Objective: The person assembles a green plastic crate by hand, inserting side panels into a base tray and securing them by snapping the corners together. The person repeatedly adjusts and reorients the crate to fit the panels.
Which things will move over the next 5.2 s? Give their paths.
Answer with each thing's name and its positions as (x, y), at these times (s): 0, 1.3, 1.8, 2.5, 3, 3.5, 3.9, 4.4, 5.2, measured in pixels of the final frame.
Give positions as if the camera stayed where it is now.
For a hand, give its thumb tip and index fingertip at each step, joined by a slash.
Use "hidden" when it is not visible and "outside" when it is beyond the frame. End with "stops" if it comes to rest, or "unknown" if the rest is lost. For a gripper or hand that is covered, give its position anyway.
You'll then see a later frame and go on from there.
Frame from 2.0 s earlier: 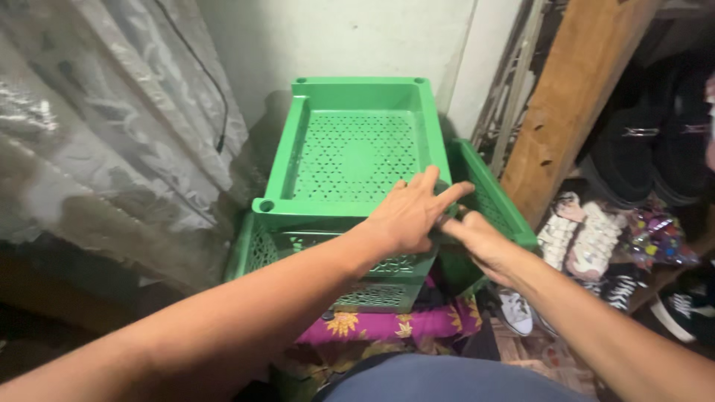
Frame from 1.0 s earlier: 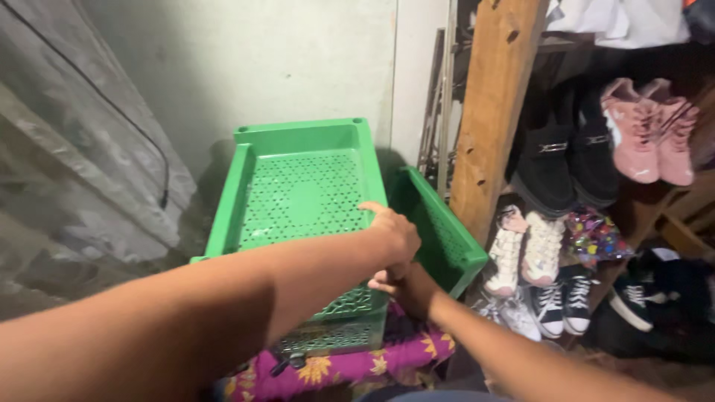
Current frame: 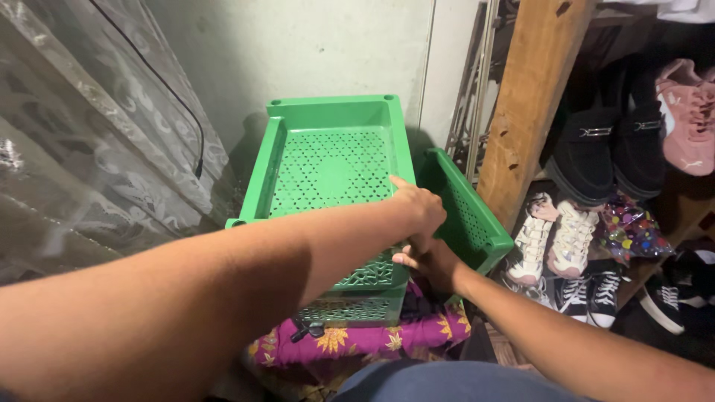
green plastic stacked crate with perforated top tray: (333, 190) (320, 187) (305, 186) (309, 199) (303, 192) (301, 188) stops
left hand: (407, 251)/(419, 225) (284, 256)/(279, 234) (284, 252)/(285, 235) (287, 260)/(282, 259) (289, 263)/(280, 263) (288, 261)/(286, 264) (285, 260)/(282, 257) (282, 260)/(283, 247) (280, 263)/(280, 250)
right hand: (399, 258)/(409, 254) (386, 192)/(396, 198) (357, 177)/(372, 144) (228, 250)/(240, 229) (224, 250)/(243, 227) (224, 248)/(244, 223) (223, 247)/(242, 221) (238, 260)/(255, 221) (235, 259)/(253, 221)

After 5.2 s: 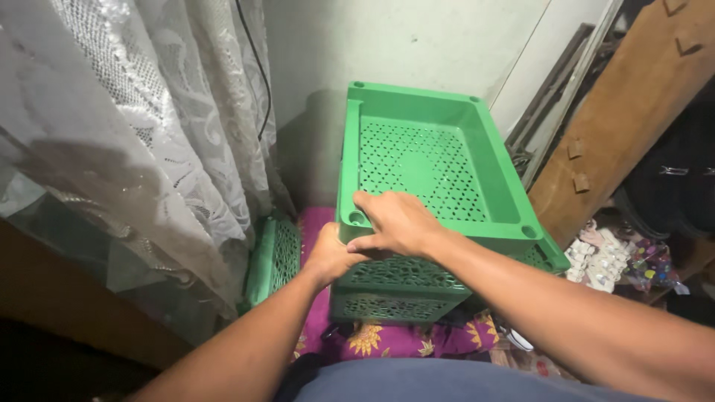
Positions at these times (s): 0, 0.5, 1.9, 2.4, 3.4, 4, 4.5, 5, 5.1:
green plastic stacked crate with perforated top tray: (416, 185) (420, 182) (418, 185) (423, 183) (411, 193) (422, 189) (439, 186) (431, 184) (435, 181)
left hand: (376, 256)/(372, 242) (379, 259)/(377, 246) (380, 261)/(376, 245) (381, 262)/(379, 246) (383, 259)/(379, 240) (435, 238)/(401, 187) (501, 259)/(496, 228) (493, 257)/(493, 222) (489, 251)/(493, 219)
right hand: (353, 248)/(372, 210) (353, 246)/(371, 208) (351, 247)/(373, 211) (353, 245)/(369, 209) (463, 257)/(468, 219) (524, 212)/(499, 211) (518, 240)/(495, 227) (484, 240)/(488, 257) (490, 243)/(486, 249)

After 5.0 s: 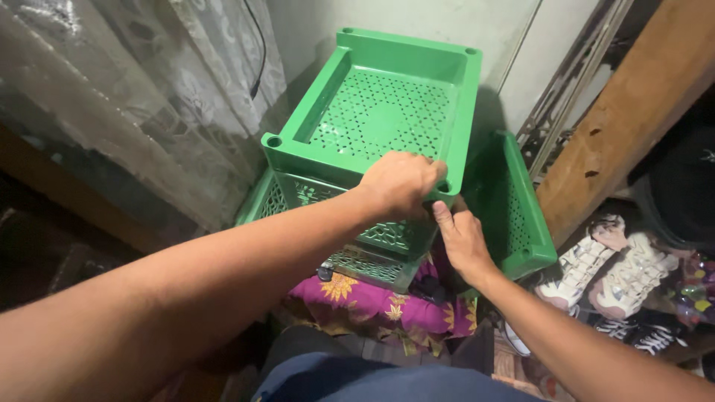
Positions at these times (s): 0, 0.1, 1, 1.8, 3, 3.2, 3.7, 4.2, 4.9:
left hand: (423, 218)/(430, 181) (421, 212)/(430, 178) (425, 218)/(433, 182) (430, 217)/(433, 177) (430, 216)/(428, 180) (438, 223)/(435, 178) (430, 225)/(431, 181) (425, 220)/(435, 177) (431, 212)/(437, 178)
right hand: (435, 203)/(449, 226) (435, 206)/(443, 215) (431, 210)/(432, 213) (442, 221)/(432, 206) (448, 224)/(432, 207) (449, 229)/(435, 213) (440, 225)/(431, 214) (440, 227)/(438, 213) (437, 217)/(439, 205)

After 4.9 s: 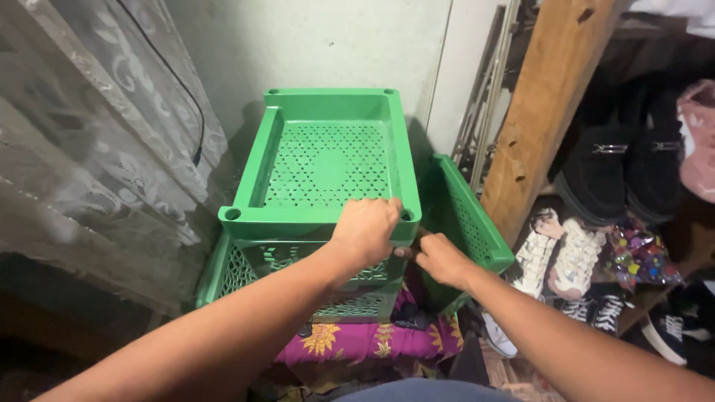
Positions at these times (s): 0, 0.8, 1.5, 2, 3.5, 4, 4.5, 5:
left hand: (391, 247)/(389, 215) (399, 257)/(389, 217) (398, 256)/(392, 215) (384, 241)/(423, 204) (384, 239)/(419, 197) (386, 238)/(423, 198) (391, 230)/(417, 191) (384, 231)/(421, 184)

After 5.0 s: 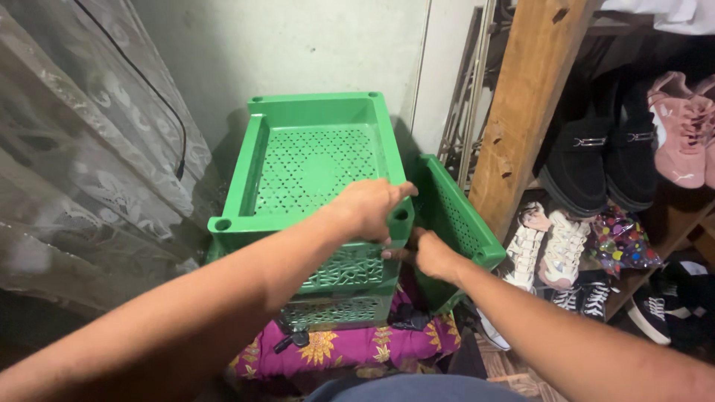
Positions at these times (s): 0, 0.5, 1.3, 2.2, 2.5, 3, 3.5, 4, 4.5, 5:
green plastic stacked crate with perforated top tray: (318, 188) (320, 191) (314, 188) (317, 189) (318, 190) (320, 187) (308, 185) (308, 198) stops
left hand: (379, 237)/(412, 187) (389, 243)/(414, 201) (406, 217)/(391, 208) (418, 222)/(382, 202) (421, 224)/(384, 201) (297, 190)/(248, 174) (264, 267)/(257, 242) (267, 275)/(257, 254) (270, 273)/(264, 251) (272, 271)/(268, 249)
right hand: (386, 256)/(388, 241) (386, 258)/(387, 242) (385, 260)/(388, 238) (388, 258)/(386, 242) (387, 258)/(387, 239) (393, 260)/(394, 240) (248, 232)/(266, 205) (234, 262)/(250, 232) stops

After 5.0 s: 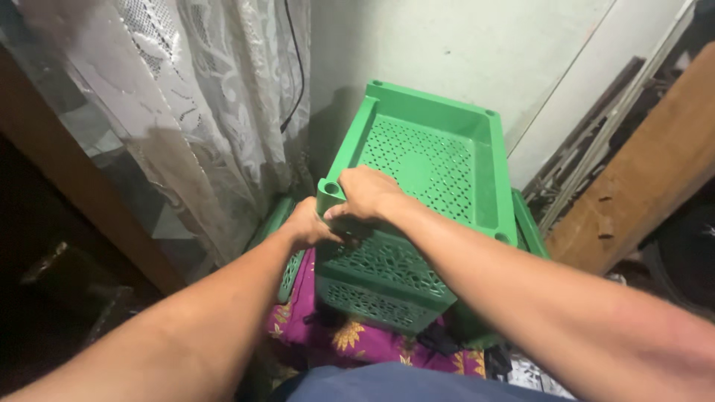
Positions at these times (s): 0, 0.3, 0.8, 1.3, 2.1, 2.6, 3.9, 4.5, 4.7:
green plastic stacked crate with perforated top tray: (410, 184) (412, 177) (410, 180) (407, 181) (412, 183) (407, 183) (395, 169) stops
right hand: (329, 219)/(342, 198) (329, 215)/(337, 193) (330, 217)/(342, 195) (326, 214)/(341, 194) (331, 229)/(339, 191) (335, 227)/(342, 195) (337, 218)/(350, 190) (335, 216)/(343, 181) (338, 218)/(349, 191)

